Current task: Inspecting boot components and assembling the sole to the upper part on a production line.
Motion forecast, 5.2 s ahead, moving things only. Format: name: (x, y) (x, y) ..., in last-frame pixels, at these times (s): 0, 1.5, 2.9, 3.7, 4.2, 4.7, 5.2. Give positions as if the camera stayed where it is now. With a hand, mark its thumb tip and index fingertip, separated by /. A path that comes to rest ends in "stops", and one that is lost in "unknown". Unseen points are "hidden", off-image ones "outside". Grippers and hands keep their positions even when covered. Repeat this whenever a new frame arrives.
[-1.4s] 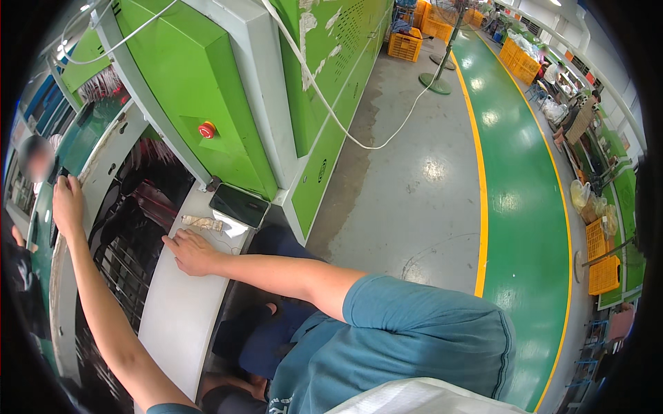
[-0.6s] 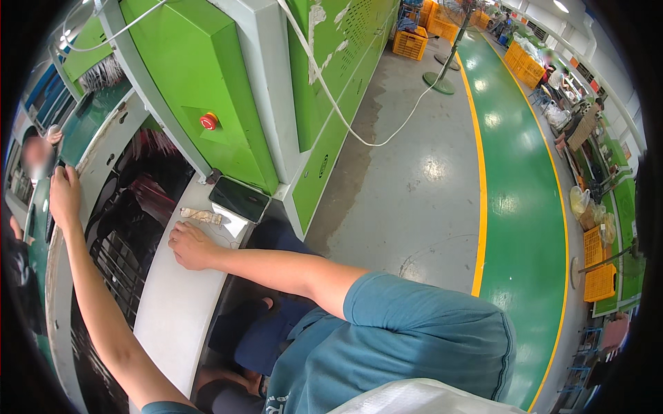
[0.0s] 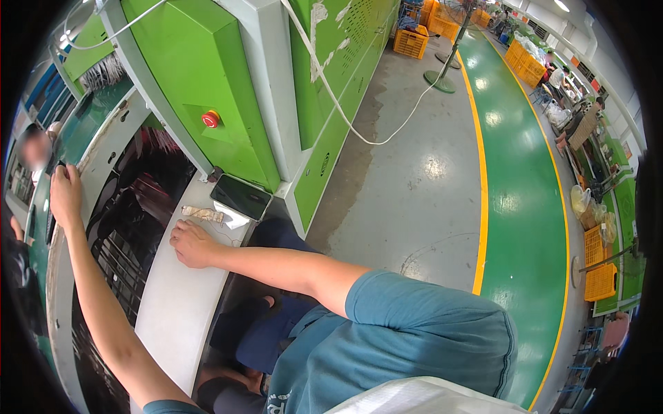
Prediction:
left hand: (68, 164)/(64, 174) (70, 166)/(66, 177) (69, 165)/(66, 177) (69, 165)/(66, 173) (68, 166)/(65, 175) (74, 174)/(70, 179) (245, 351)/(240, 339)

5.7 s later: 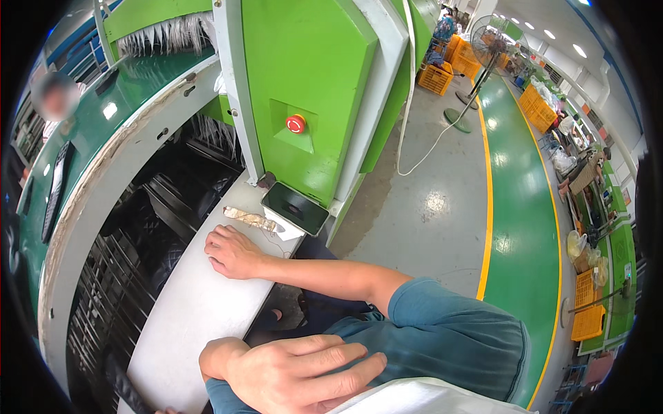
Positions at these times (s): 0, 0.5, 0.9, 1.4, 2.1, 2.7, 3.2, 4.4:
left hand: (359, 383)/(371, 361) (398, 369)/(412, 356) (374, 376)/(406, 366) (376, 388)/(409, 349) (340, 385)/(354, 371) (337, 382)/(359, 363) (344, 374)/(354, 371) (169, 198)/(153, 193)

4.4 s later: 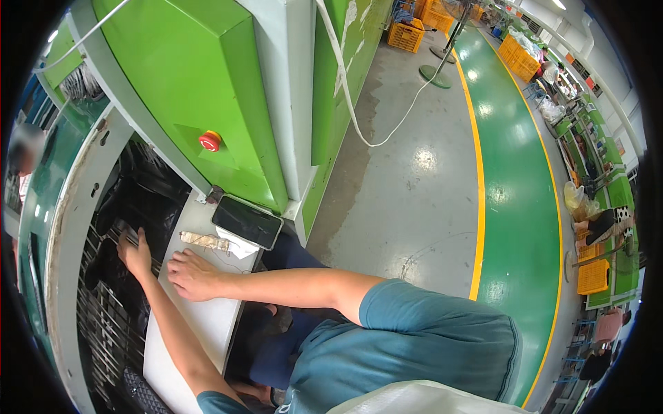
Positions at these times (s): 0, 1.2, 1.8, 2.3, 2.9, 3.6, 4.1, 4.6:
black leather boot upper with buckles: (133, 219) (115, 235) (128, 319) (213, 383) outside (203, 410) (166, 387) (155, 397)
left hand: (137, 228)/(122, 226) (93, 248)/(97, 243) (97, 322)/(67, 311) (108, 312)/(124, 328) (81, 332)/(99, 325) (102, 404)/(121, 370) unknown
right hand: (179, 288)/(179, 282) (178, 289)/(177, 285) (178, 277)/(172, 260) (135, 298)/(156, 310) (151, 398)/(163, 366) (142, 375)/(152, 369) (205, 318)/(216, 325) (216, 304)/(215, 292)

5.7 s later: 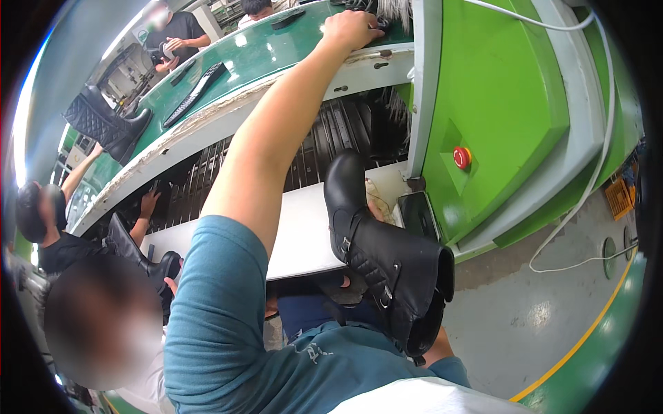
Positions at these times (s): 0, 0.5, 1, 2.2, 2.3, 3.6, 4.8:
black leather boot upper with buckles: (388, 259) (394, 262) (416, 255) (385, 283) (382, 285) (361, 224) (391, 302)
black rubber sole: (362, 8) (309, 51) (236, 134) (314, 235) (312, 233) (290, 231) (311, 232)
left hand: (388, 37)/(379, 30) (321, 7)/(321, 7) (172, 102)/(165, 92) (323, 266)/(325, 256) (316, 257)/(317, 246) (294, 152)/(298, 144) (309, 204)/(285, 190)
right hand: (388, 169)/(356, 172) (413, 189)/(378, 195) (390, 195)/(353, 206) (396, 251)/(374, 236) (394, 254)/(372, 238) (336, 151)/(316, 155) (375, 226)/(340, 236)

